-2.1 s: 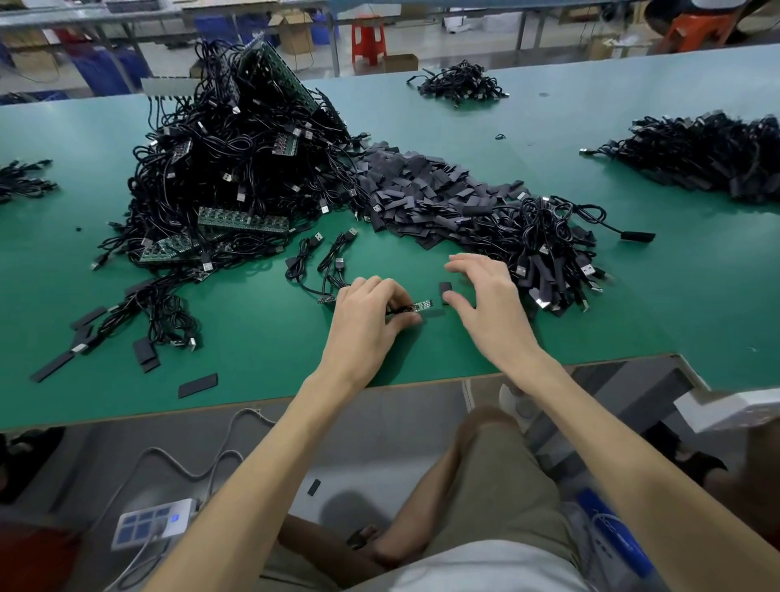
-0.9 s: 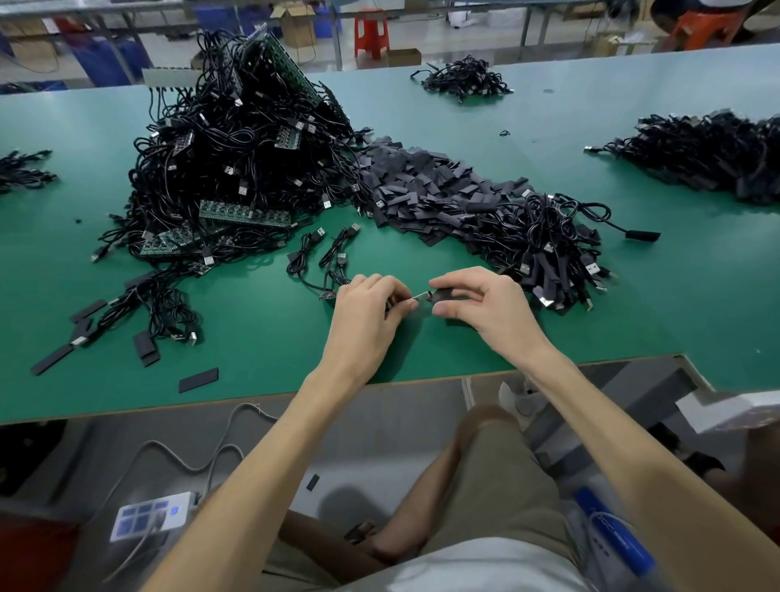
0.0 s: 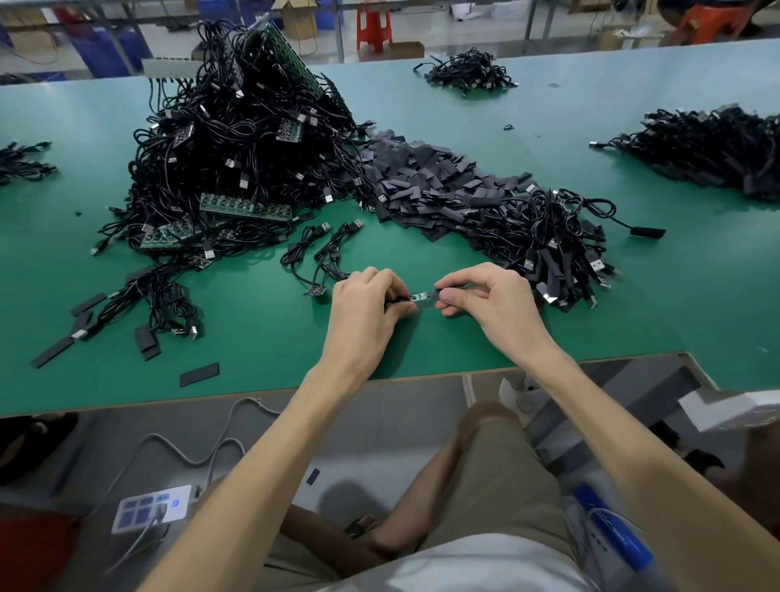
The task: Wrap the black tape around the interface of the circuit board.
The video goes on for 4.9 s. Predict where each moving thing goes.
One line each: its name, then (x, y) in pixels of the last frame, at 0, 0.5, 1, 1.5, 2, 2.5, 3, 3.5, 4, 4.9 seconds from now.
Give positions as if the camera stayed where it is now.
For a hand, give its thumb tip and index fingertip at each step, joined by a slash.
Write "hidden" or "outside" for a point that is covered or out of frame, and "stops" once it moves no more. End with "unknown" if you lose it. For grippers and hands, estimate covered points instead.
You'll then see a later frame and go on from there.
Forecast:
left hand: (416, 301)/(403, 296) (417, 303)/(406, 297) (422, 306)/(408, 300) (419, 305)/(415, 295) (428, 306)/(421, 294) (420, 305)/(413, 302) (422, 298)/(414, 296) (417, 292)/(414, 290) (424, 296)/(418, 294) (425, 298)/(419, 296)
right hand: (446, 297)/(443, 291) (446, 297)/(443, 292) (439, 303)/(436, 293) (437, 300)/(433, 293) (436, 302)/(431, 293) (438, 302)/(431, 294) (439, 301)/(435, 291) (434, 294)/(427, 298) (435, 301)/(428, 299) (431, 305)/(426, 304)

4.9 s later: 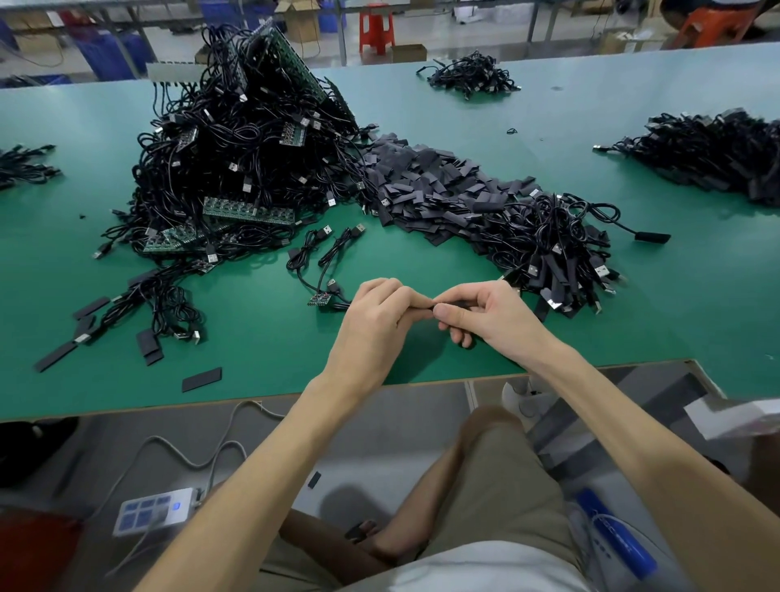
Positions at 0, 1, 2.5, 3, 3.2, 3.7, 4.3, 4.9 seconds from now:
black USB cable with small circuit board: (427, 306) (425, 307) (426, 306) (424, 307) (423, 310) (423, 311) (427, 282) (513, 199)
flat black tape sleeve: (453, 304) (453, 300) (447, 296) (445, 299) (445, 302) (446, 303) (477, 269) (543, 152)
left hand: (428, 304)/(423, 302) (423, 309)/(420, 306) (428, 313)/(428, 314) (422, 308)/(427, 316) (423, 314)/(428, 323) (424, 313)/(428, 323) (412, 291)/(425, 279) (543, 178)/(525, 198)
right hand: (434, 310)/(429, 310) (436, 308)/(430, 310) (438, 306)/(434, 298) (437, 309)/(428, 293) (435, 315)/(430, 303) (435, 316)/(430, 305) (465, 276)/(459, 267) (435, 303)/(437, 293)

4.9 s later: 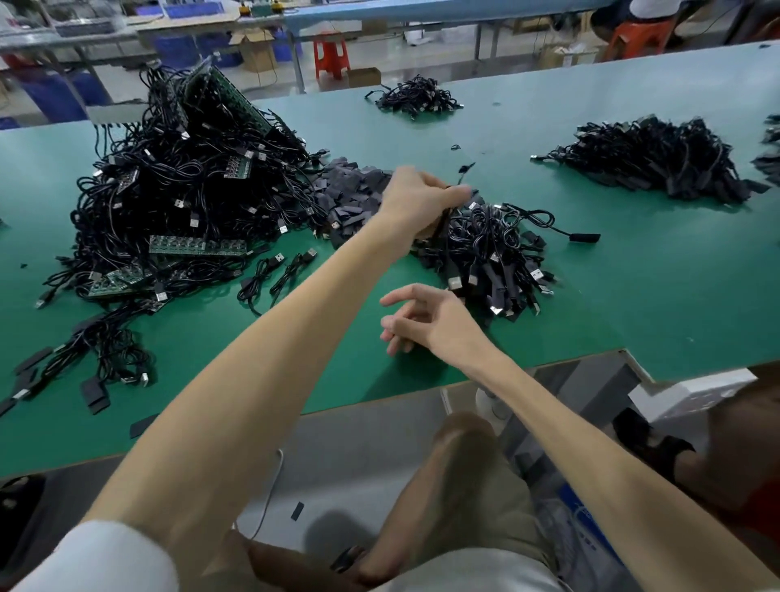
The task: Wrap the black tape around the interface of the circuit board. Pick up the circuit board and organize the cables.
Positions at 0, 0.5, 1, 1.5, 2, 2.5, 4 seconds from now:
black USB cable with small circuit board: (289, 275) (289, 275) (281, 287) (356, 310) (370, 316) (356, 289) (311, 384)
black USB cable with small circuit board: (252, 287) (252, 287) (256, 280) (295, 308) (304, 310) (368, 331) (270, 319)
flat black tape sleeve: hidden (386, 254) (316, 273) (245, 292) stops
left hand: (469, 192)/(456, 211) (399, 234)/(398, 237) (283, 346)/(286, 322) (379, 298)/(373, 310) (380, 320)/(377, 320) (362, 286)/(359, 289) (352, 287)/(358, 292)
right hand: (384, 318)/(386, 308) (383, 320)/(384, 310) (384, 317)/(383, 310) (384, 325)/(388, 315) (394, 322)/(405, 320) (396, 308)/(403, 308) (434, 283)/(413, 274)

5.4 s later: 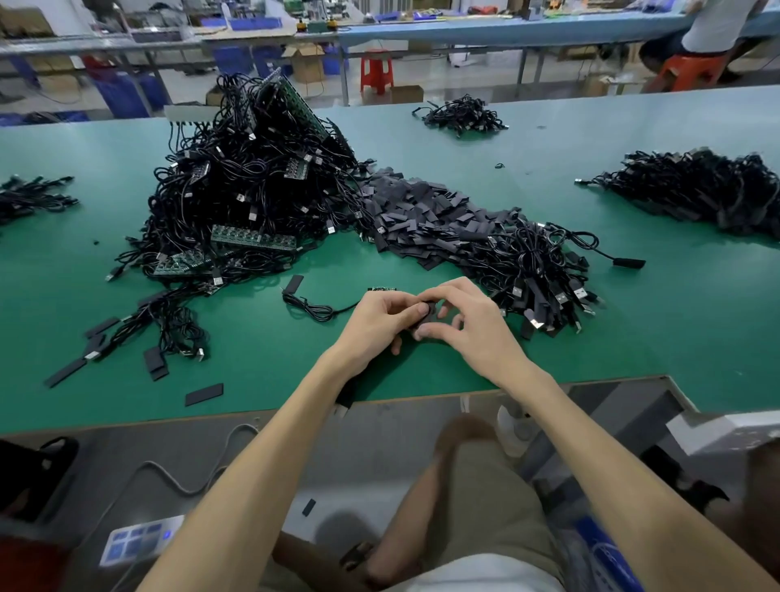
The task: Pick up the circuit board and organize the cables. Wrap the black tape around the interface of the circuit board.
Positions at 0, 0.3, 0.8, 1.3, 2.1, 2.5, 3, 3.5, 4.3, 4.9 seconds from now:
black USB cable with small circuit board: (347, 388) (348, 389) (349, 391) (347, 395) (347, 395) (347, 395) (347, 391) (344, 402) (412, 322) (404, 320)
flat black tape sleeve: (430, 311) (438, 315) (440, 316) (448, 310) (454, 309) (450, 312) (447, 313) (439, 322) (435, 319) (433, 313)
left hand: (424, 306)/(430, 312) (427, 305)/(434, 315) (423, 305)/(430, 314) (419, 306)/(424, 319) (418, 309)/(426, 321) (419, 314)/(426, 321) (416, 327)/(421, 312) (413, 330)/(420, 321) (416, 319)/(423, 315) (416, 316)/(423, 312)
right hand: (419, 332)/(419, 303) (417, 329)/(441, 307) (422, 324)/(443, 312) (439, 315)/(442, 306) (449, 315)/(444, 309) (442, 321)/(439, 313) (436, 317)/(439, 311) (427, 328)/(430, 319) (428, 324)/(431, 319) (436, 300)/(436, 327)

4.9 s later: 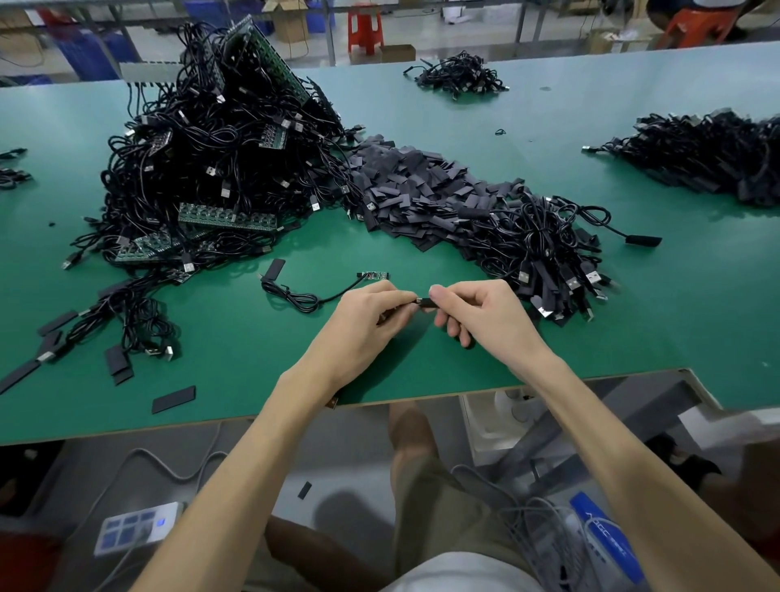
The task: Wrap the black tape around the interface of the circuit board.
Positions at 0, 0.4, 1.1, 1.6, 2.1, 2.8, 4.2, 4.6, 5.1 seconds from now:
black USB cable with small circuit board: (397, 310) (397, 312) (397, 316) (399, 316) (397, 314) (397, 313) (387, 317) (388, 317) (380, 305)
flat black tape sleeve: (430, 303) (429, 304) (426, 310) (429, 311) (426, 307) (427, 307) (435, 317) (434, 319) (424, 301)
left hand: (411, 306)/(419, 301) (411, 308)/(419, 304) (412, 311)/(421, 310) (409, 311)/(419, 310) (409, 308)/(418, 305) (411, 310)/(417, 305) (408, 323)/(410, 322) (407, 324)/(413, 321) (403, 303)/(406, 301)
right hand: (434, 287)/(433, 317) (431, 293)/(425, 315) (425, 307)/(421, 316) (425, 309)/(421, 319) (423, 308)/(426, 312) (424, 303)/(428, 315) (419, 330)/(421, 316) (418, 334)/(420, 320) (429, 313)/(426, 308)

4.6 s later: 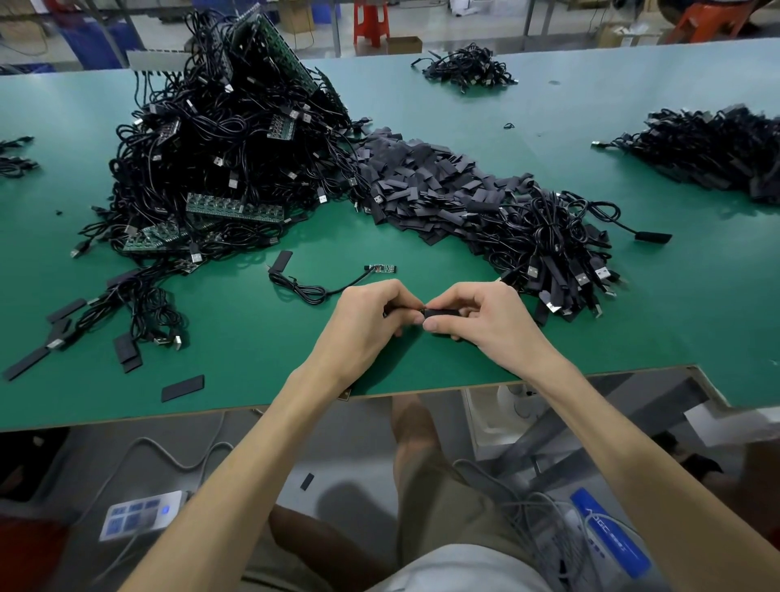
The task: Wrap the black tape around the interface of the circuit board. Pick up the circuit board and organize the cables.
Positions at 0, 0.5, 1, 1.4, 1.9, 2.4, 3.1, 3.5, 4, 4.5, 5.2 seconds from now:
black USB cable with small circuit board: (395, 310) (387, 298) (386, 304) (392, 301) (387, 312) (453, 249) hidden hidden hidden hidden hidden
flat black tape sleeve: (441, 312) (431, 294) (428, 300) (432, 294) (455, 267) (480, 169) hidden hidden hidden hidden hidden
black USB cable with small circuit board: (312, 293) (312, 293) (312, 293) (312, 293) (312, 293) (312, 293) (324, 294) (387, 300) (456, 320) (470, 352) (474, 352)
left hand: (414, 317)/(420, 313) (410, 295)/(413, 294) (411, 302)/(413, 303) (416, 299)/(417, 301) (393, 308)/(391, 308) (455, 244)/(456, 253) (339, 277)/(333, 265) (390, 288)/(383, 296) (444, 328)/(442, 305) (405, 259)/(408, 237) (427, 251)/(420, 242)
right hand: (425, 327)/(427, 313) (436, 306)/(433, 301) (438, 302)/(435, 314) (443, 292)/(435, 304) (468, 266)/(459, 281) (447, 280)/(438, 303) (440, 283)/(434, 304) (441, 286)/(434, 302) (453, 278)/(450, 290) (457, 267)/(450, 296) (443, 275)/(451, 303)

